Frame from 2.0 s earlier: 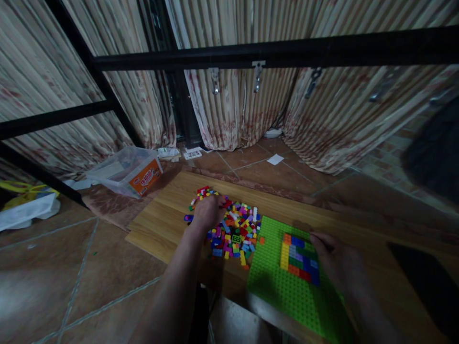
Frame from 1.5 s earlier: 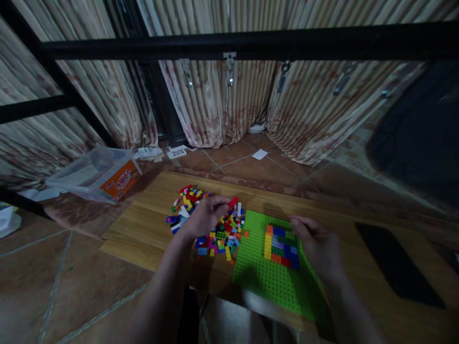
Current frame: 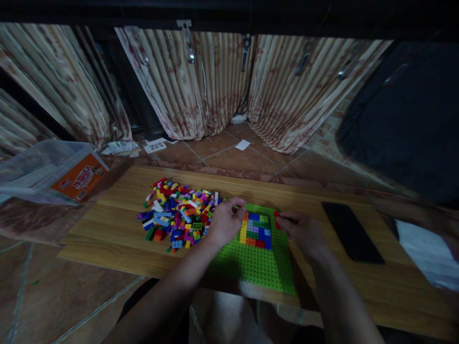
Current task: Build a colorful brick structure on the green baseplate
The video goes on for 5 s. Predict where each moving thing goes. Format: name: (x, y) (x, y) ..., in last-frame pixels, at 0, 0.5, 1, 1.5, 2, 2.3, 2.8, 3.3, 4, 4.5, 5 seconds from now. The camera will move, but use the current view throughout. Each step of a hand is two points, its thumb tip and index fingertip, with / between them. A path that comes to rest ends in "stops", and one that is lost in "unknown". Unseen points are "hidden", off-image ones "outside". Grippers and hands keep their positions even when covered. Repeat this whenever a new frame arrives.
long red brick: (278, 219) (270, 225) stops
wide lime green brick: (197, 225) (197, 225) (197, 225) (197, 225) (197, 225) (197, 225) (197, 225) (197, 226) (237, 204) (267, 207) (264, 219)
left hand: (244, 209)/(248, 206) (245, 215)/(249, 210) (245, 216)/(250, 213) (245, 215)/(251, 214) (239, 207)/(245, 204) (214, 185)/(218, 184) (194, 178)/(199, 178) (193, 180)/(198, 178) (237, 202)/(240, 207) (242, 202)/(241, 210) (241, 207)/(244, 211)
right hand: (275, 217)/(274, 217) (268, 223)/(268, 224) (269, 220)/(269, 228) (268, 222)/(269, 227) (275, 213)/(275, 225) (269, 208)/(266, 212) (210, 235)/(204, 230) (201, 229)/(195, 224) (240, 211)/(240, 201) (265, 211)/(264, 205) (267, 222)/(264, 217)

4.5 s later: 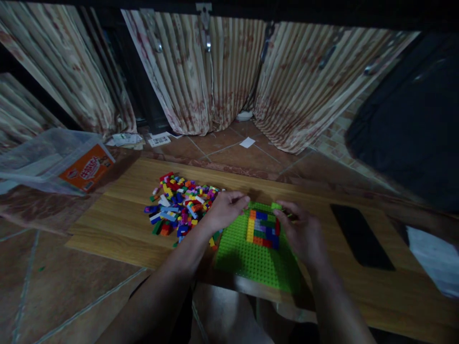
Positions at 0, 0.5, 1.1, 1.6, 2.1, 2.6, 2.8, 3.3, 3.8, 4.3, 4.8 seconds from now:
wide lime green brick: (276, 206) (272, 218) (271, 219) (271, 221) (263, 220) (257, 225) (257, 225) (257, 224) (258, 226) (259, 227) (260, 229)
left hand: (251, 199)/(249, 208) (250, 205)/(252, 209) (250, 206)/(252, 210) (249, 205)/(251, 207) (250, 206)/(253, 208) (256, 216)/(256, 213) (255, 215)/(255, 212) (256, 215)/(257, 214) (226, 182)/(229, 186) (206, 174)/(208, 177) (198, 175)/(203, 177)
right hand: (275, 210)/(273, 204) (276, 221)/(273, 217) (277, 223)/(274, 217) (272, 226)/(272, 221) (267, 222)/(266, 220) (261, 221)/(260, 220) (260, 221)/(259, 220) (260, 221)/(259, 219) (260, 214)/(256, 212) (224, 218)/(218, 211) (210, 218)/(205, 211)

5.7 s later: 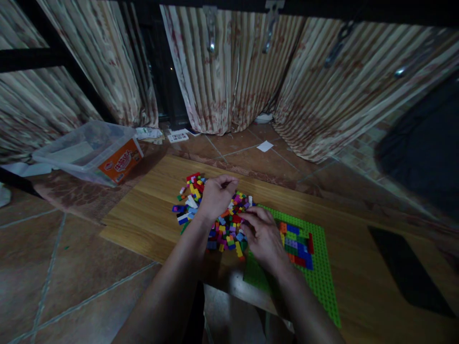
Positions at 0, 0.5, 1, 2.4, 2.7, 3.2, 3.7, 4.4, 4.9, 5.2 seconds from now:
small red brick: hidden (237, 216) (266, 215) (325, 236) (324, 238) (300, 239) (299, 239) (304, 237) (306, 236) (300, 239)
left hand: (238, 182)/(240, 184) (244, 186)/(245, 188) (276, 208)/(274, 204) (318, 218)/(309, 207) (288, 210)/(288, 204) (292, 223)/(291, 215) (293, 228)/(293, 218) (298, 238)/(298, 227) (298, 237)/(299, 229) (292, 220)/(296, 218)
right hand: (244, 224)/(237, 215) (243, 218)/(237, 216) (272, 216)/(268, 211) (325, 246)/(323, 234) (323, 245)/(322, 235) (302, 244)/(300, 235) (302, 244)/(302, 231) (302, 241)/(301, 229) (303, 242)/(300, 228) (310, 236)/(306, 225)

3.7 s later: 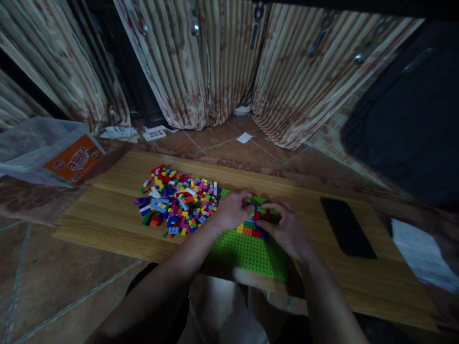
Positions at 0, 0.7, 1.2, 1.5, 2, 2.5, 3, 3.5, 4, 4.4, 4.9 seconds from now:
small lime green brick: hidden hidden hidden hidden hidden hidden hidden (205, 195) (222, 194) (267, 200) (262, 208)
left hand: (251, 207)/(253, 198) (256, 215)/(257, 206) (256, 214)/(258, 207) (249, 200)/(254, 198) (228, 178)/(233, 180) (191, 157)/(197, 163) (197, 180)/(203, 180) (203, 195)/(209, 193) (209, 197)/(214, 200) (206, 203)/(212, 206) (211, 192)/(214, 197)
right hand: (259, 220)/(260, 209) (259, 217)/(260, 207) (259, 218)/(259, 207) (265, 212)/(263, 203) (265, 207)/(261, 204) (242, 208)/(237, 206) (210, 204)/(208, 196) (207, 201)/(206, 186) (223, 199)/(223, 190) (270, 202)/(269, 198) (266, 210)/(264, 207)

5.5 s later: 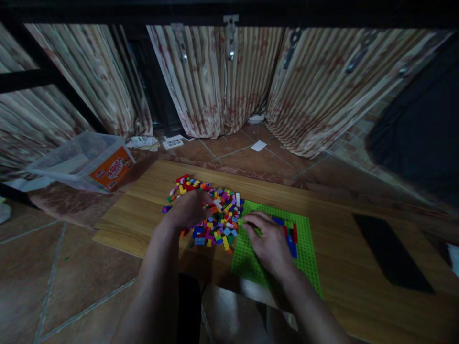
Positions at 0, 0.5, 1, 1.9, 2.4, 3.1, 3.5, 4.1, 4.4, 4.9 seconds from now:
small orange brick: hidden hidden hidden (227, 209) (237, 209) (232, 213) hidden hidden hidden (249, 210)
left hand: (208, 212)/(211, 206) (208, 210)/(211, 206) (199, 205)/(205, 203) (222, 215)/(226, 213) (240, 215)/(244, 214) (232, 204)/(231, 214) (205, 202)/(213, 199) (203, 183)/(205, 184) (226, 199)/(226, 197) (222, 195)/(222, 193)
right hand: (246, 225)/(239, 224) (241, 224)/(233, 221) (239, 224)/(230, 222) (234, 218)/(231, 211) (243, 212)/(238, 208) (235, 215)/(232, 210) (232, 216)/(226, 210) (236, 215)/(229, 212) (235, 216)/(231, 208) (250, 216)/(247, 211)

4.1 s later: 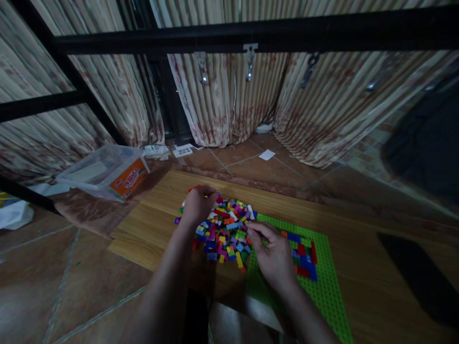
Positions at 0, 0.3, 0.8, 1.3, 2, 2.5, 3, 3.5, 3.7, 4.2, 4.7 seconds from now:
small orange brick: hidden hidden (265, 226) (247, 232) hidden hidden hidden hidden hidden hidden hidden
square orange brick: hidden hidden hidden hidden (194, 246) (192, 248) (220, 219) (236, 214) hidden hidden hidden
square red brick: hidden hidden hidden hidden (195, 242) (193, 244) (223, 214) (238, 211) (244, 213) (258, 214) (262, 213)
left hand: (217, 195)/(218, 196) (241, 214)/(240, 211) (237, 209)/(235, 206) (221, 221)/(232, 218) (201, 196)/(207, 193) (190, 192)/(195, 188) (223, 203)/(222, 214) (242, 215)/(243, 215) (247, 216)/(247, 215) (266, 223)/(261, 217) (262, 220)/(261, 207)
right hand: (252, 231)/(243, 227) (250, 231)/(245, 222) (266, 232)/(263, 226) (250, 238)/(243, 231) (236, 240)/(230, 232) (197, 249)/(191, 236) (225, 221)/(228, 216) (241, 219)/(238, 211) (245, 219)/(243, 212) (259, 222)/(257, 214) (266, 218)/(265, 213)

